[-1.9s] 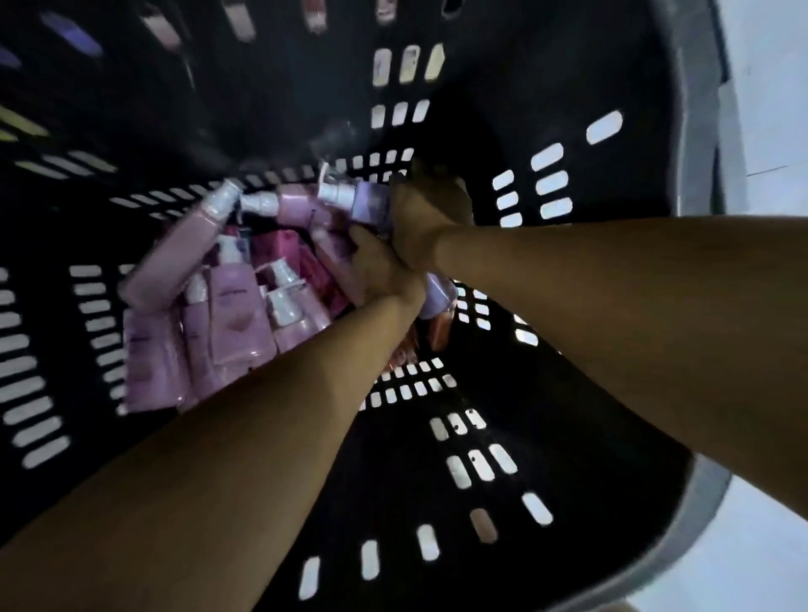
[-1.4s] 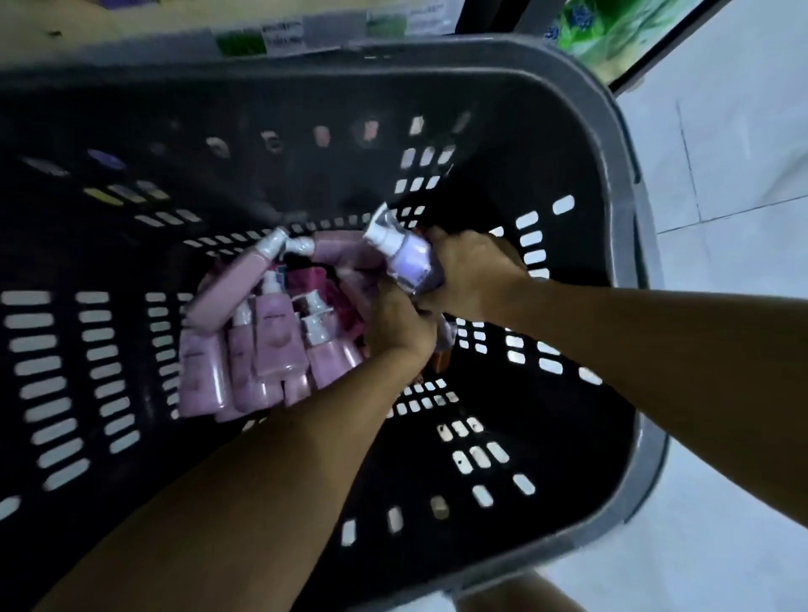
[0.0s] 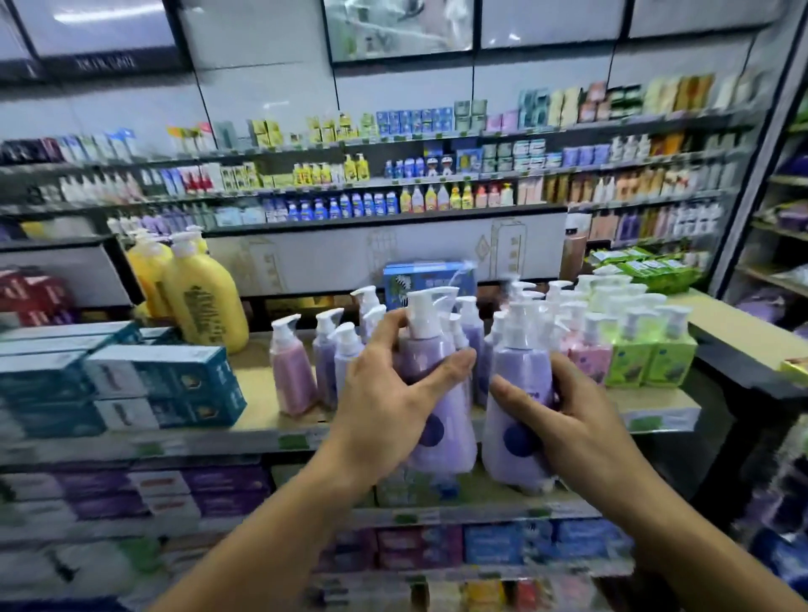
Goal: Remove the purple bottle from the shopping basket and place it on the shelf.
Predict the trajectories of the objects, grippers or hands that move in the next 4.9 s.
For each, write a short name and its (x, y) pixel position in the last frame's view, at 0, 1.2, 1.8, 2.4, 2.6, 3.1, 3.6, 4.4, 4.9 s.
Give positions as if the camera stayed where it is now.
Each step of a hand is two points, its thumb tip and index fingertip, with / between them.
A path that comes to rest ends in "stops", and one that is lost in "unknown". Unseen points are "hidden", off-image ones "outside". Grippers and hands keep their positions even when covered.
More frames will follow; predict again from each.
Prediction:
purple pump bottle: (434, 397) (387, 253) (401, 298) (398, 312) stops
purple pump bottle: (518, 401) (413, 238) (428, 288) (423, 305) (421, 308) (423, 309) (426, 304) (430, 308) (443, 305)
left hand: (473, 357)/(444, 323) (401, 226)/(385, 215) (416, 283)/(394, 271) (407, 291)/(396, 281) (406, 291)/(398, 283) (407, 290)/(398, 283) (422, 280)/(413, 271) (440, 280)/(442, 272) (455, 279)/(446, 279)
right hand: (499, 382)/(500, 369) (416, 222)/(425, 211) (435, 286)/(438, 260) (428, 307)/(430, 287) (430, 306)/(431, 289) (431, 303)/(433, 290) (464, 320)/(461, 307) (482, 275)/(474, 274) (482, 284)/(473, 279)

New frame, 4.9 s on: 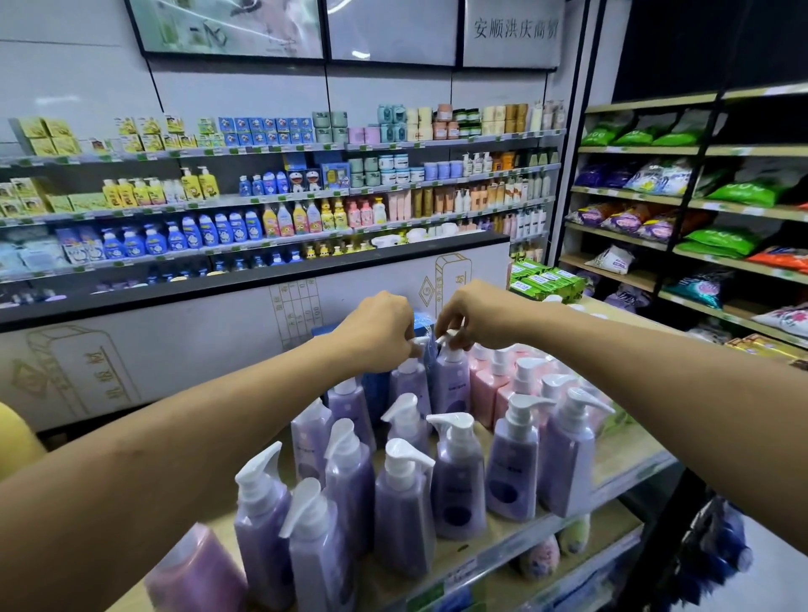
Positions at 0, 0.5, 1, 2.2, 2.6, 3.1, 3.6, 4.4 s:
purple pump bottle: (350, 409) (350, 409) (350, 409) (369, 402) (370, 404) (367, 402) (367, 406) (358, 413)
purple pump bottle: (409, 381) (418, 382) (417, 383) (402, 397) stops
left hand: (419, 344)/(405, 344) (427, 346)/(414, 344) (427, 346)/(411, 343) (378, 350)/(375, 348) (378, 346)/(378, 344) (379, 352)/(373, 350) (383, 358)/(375, 342) (328, 377)/(308, 386)

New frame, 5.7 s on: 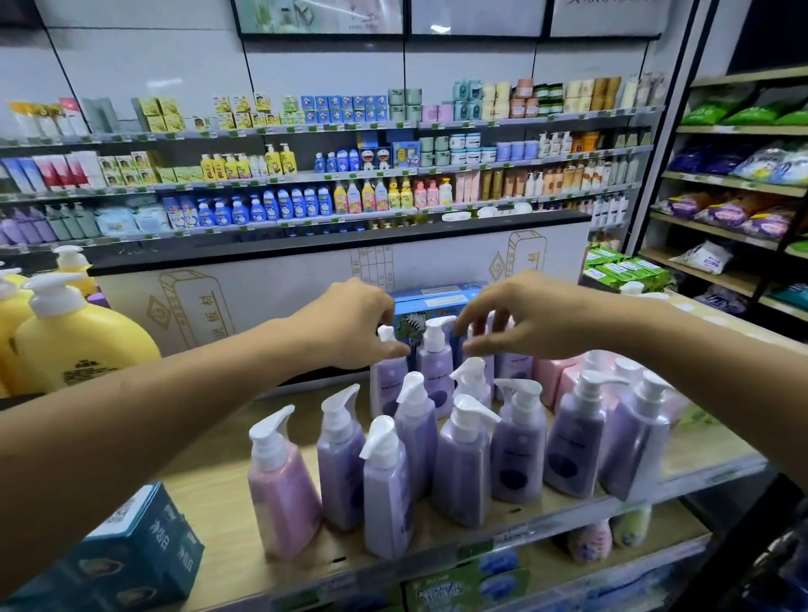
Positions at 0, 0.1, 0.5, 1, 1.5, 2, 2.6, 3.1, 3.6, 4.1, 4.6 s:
purple pump bottle: (389, 381) (389, 383) (390, 379) (385, 386) (415, 376) stops
purple pump bottle: (471, 386) (471, 386) (466, 380) (444, 383) (441, 385) (440, 393) (439, 396) (439, 395) (439, 394) (439, 395) (456, 413)
purple pump bottle: (418, 434) (418, 434) (418, 434) (418, 434) (417, 440) (395, 401) (377, 397) (380, 401) (385, 401) (394, 402) (419, 419)
left hand: (414, 340)/(396, 322) (415, 356)/(409, 329) (395, 349)/(404, 334) (417, 333)/(403, 339) (438, 398)/(424, 388) (404, 355)/(407, 350) (394, 347)/(390, 352) (365, 368)/(389, 372) (400, 366)/(382, 363) (404, 359)/(384, 353) (437, 323)/(399, 332)
right hand: (461, 350)/(454, 340) (459, 385)/(439, 367) (458, 357)/(445, 346) (431, 352)/(429, 337) (422, 356)/(424, 349) (444, 350)/(437, 336) (435, 347)/(432, 339) (433, 349)/(432, 342) (434, 349)/(433, 342) (434, 350)/(433, 341) (491, 358)/(492, 353)

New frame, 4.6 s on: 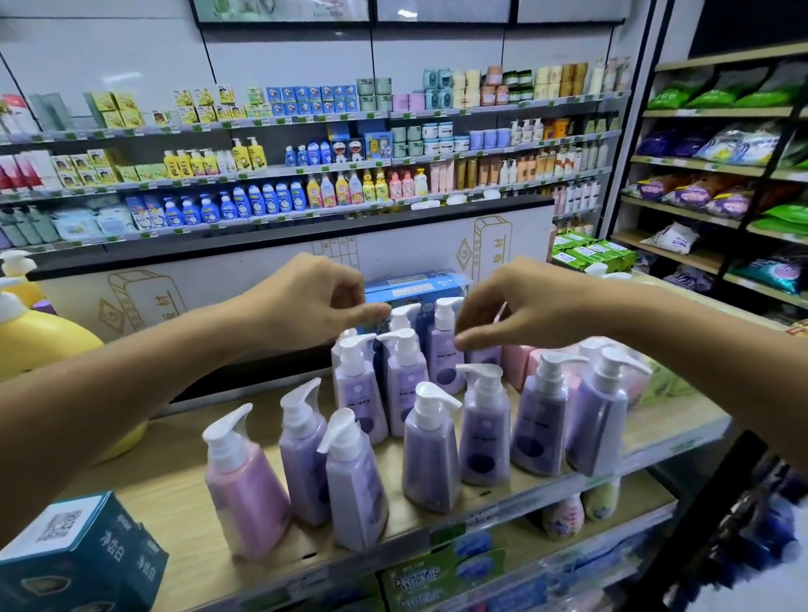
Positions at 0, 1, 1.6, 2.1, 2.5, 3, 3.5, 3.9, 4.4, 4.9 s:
purple pump bottle: (431, 454) (438, 439) (428, 418) (461, 374) (454, 375) (453, 377) (475, 411) stops
purple pump bottle: (485, 432) (493, 376) (495, 367) (506, 359) (503, 359) (507, 362) (553, 383) stops
purple pump bottle: (540, 423) (540, 423) (540, 423) (540, 423) (540, 423) (540, 423) (540, 423) (541, 426) (539, 426) (512, 404)
purple pump bottle: (596, 420) (596, 420) (596, 420) (596, 420) (596, 420) (596, 420) (596, 420) (592, 421) (580, 423) (547, 406)
left hand: (395, 311)/(359, 322) (477, 391)/(456, 383) (460, 371)/(456, 356) (482, 332)/(484, 314) (469, 330)/(467, 311) (468, 332)/(460, 317) (571, 352)/(561, 330) (573, 389)/(547, 364) (572, 373)/(580, 351) (530, 364)/(530, 359)
right hand: (450, 343)/(454, 338) (487, 331)/(485, 319) (489, 325)/(504, 317) (491, 318)/(483, 309) (482, 322)/(480, 314) (488, 326)/(484, 306) (533, 308)/(527, 308) (600, 375)/(571, 363) (581, 382)/(574, 377) (566, 351)/(559, 353)

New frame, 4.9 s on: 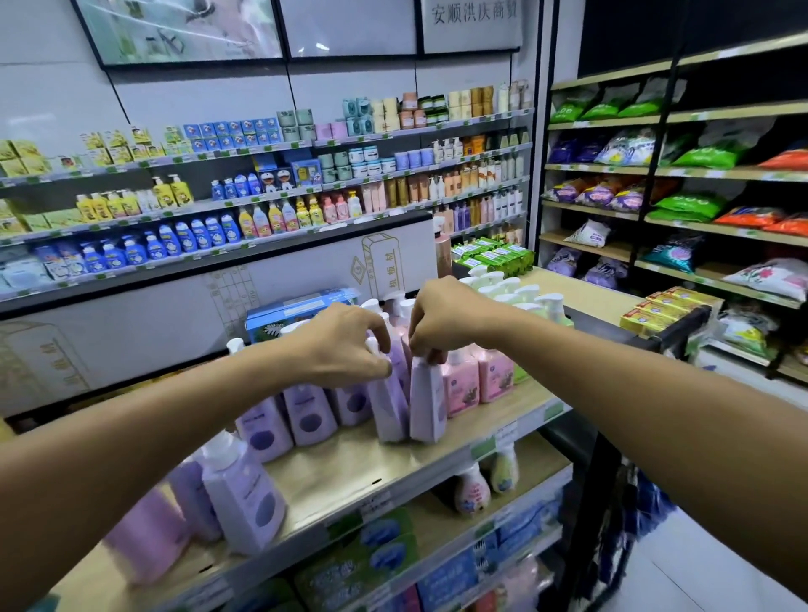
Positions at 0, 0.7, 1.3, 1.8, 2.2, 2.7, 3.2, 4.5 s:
purple pump bottle: (388, 397) (368, 399) (367, 400) (359, 407) (355, 404) (359, 404) (355, 401) (353, 418)
purple pump bottle: (427, 395) (415, 390) (407, 380) (396, 380) (396, 385) (399, 385) (397, 386) hidden
left hand: (390, 360)/(388, 355) (373, 357)/(370, 342) (362, 357)/(382, 330) (373, 348)/(346, 353) (368, 341)/(338, 353) (373, 345)/(351, 348) (355, 345)/(335, 345) (187, 413)/(200, 399)
right hand: (423, 344)/(421, 347) (395, 357)/(404, 340) (395, 348)/(392, 337) (393, 339)/(380, 329) (390, 346)/(377, 334) (396, 349)/(379, 338) (394, 352)/(378, 340) (188, 479)/(163, 448)

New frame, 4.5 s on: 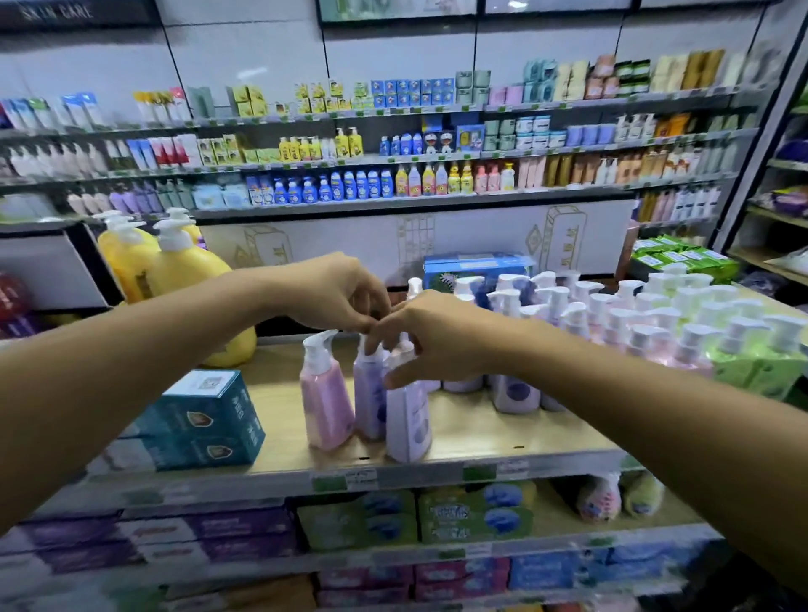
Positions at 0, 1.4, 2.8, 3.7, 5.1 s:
purple pump bottle: (370, 392) (404, 380) (427, 375) (426, 396) (431, 399)
purple pump bottle: (407, 414) (470, 385) (472, 374) (475, 398) (478, 398)
left hand: (383, 329)/(392, 321) (416, 332)/(431, 329) (439, 331)/(439, 314) (440, 360)/(435, 323) (445, 364)/(434, 328)
right hand: (382, 382)/(365, 350) (453, 354)/(448, 328) (458, 342)/(453, 317) (460, 363)/(461, 341) (464, 370)/(460, 345)

